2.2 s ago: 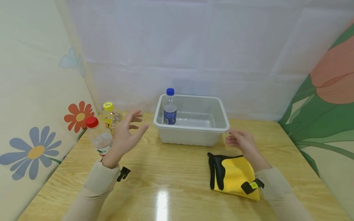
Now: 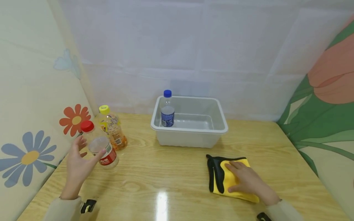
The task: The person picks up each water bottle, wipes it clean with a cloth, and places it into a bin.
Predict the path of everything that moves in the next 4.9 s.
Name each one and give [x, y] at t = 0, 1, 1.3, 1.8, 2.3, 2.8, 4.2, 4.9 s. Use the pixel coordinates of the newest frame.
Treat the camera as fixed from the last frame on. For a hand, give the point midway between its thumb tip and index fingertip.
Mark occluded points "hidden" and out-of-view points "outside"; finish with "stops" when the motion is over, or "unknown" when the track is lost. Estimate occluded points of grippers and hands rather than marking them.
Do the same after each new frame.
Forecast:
clear water bottle with red cap and red label: [100, 145] [113, 145] [122, 145] [134, 145] [152, 149] [169, 153] [181, 156] [182, 155]
yellow cloth with black trim: [231, 177] [231, 178] [231, 178] [229, 174] [225, 164] [220, 158] [201, 161] [199, 169]
left hand: [94, 143] [108, 144] [118, 144] [132, 145] [151, 146] [170, 150] [182, 154] [182, 154]
right hand: [230, 179] [232, 181] [233, 177] [230, 171] [229, 164] [225, 158] [202, 152] [199, 160]

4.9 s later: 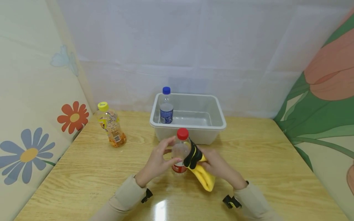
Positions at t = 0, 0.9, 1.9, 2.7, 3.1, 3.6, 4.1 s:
yellow cloth with black trim: [198, 165] [201, 171] [206, 164] [204, 153] [201, 147] [197, 149] [196, 155]
right hand: [198, 156] [198, 163] [206, 158] [208, 147] [207, 142] [202, 144] [198, 148]

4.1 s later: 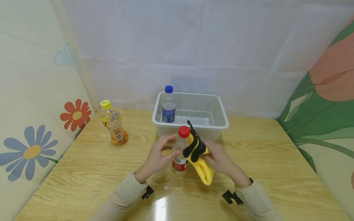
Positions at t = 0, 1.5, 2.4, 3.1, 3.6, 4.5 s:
yellow cloth with black trim: [199, 155] [198, 168] [205, 160] [203, 149] [201, 151] [201, 162]
right hand: [201, 148] [198, 160] [208, 153] [209, 142] [205, 143] [202, 150]

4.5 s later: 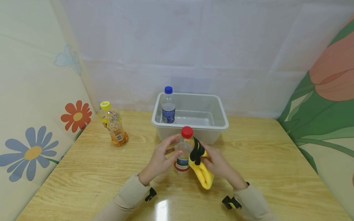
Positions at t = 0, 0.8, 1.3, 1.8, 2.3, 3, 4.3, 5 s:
yellow cloth with black trim: [200, 163] [200, 171] [201, 168] [204, 157] [205, 151] [203, 152] [202, 166] [203, 168]
right hand: [202, 150] [199, 158] [202, 158] [210, 149] [211, 144] [205, 142] [201, 152] [202, 156]

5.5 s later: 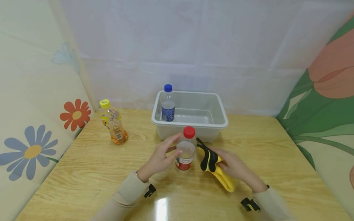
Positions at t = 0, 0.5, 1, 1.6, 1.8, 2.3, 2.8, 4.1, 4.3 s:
clear water bottle with red cap and red label: [186, 149] [186, 149] [187, 150] [187, 150] [187, 149] [186, 150] [186, 150] [191, 114] [191, 104]
yellow cloth with black trim: [213, 165] [229, 170] [233, 176] stops
right hand: [216, 157] [231, 162] [231, 172] [226, 180] [228, 178] [231, 157] [234, 131] [228, 126] [229, 126]

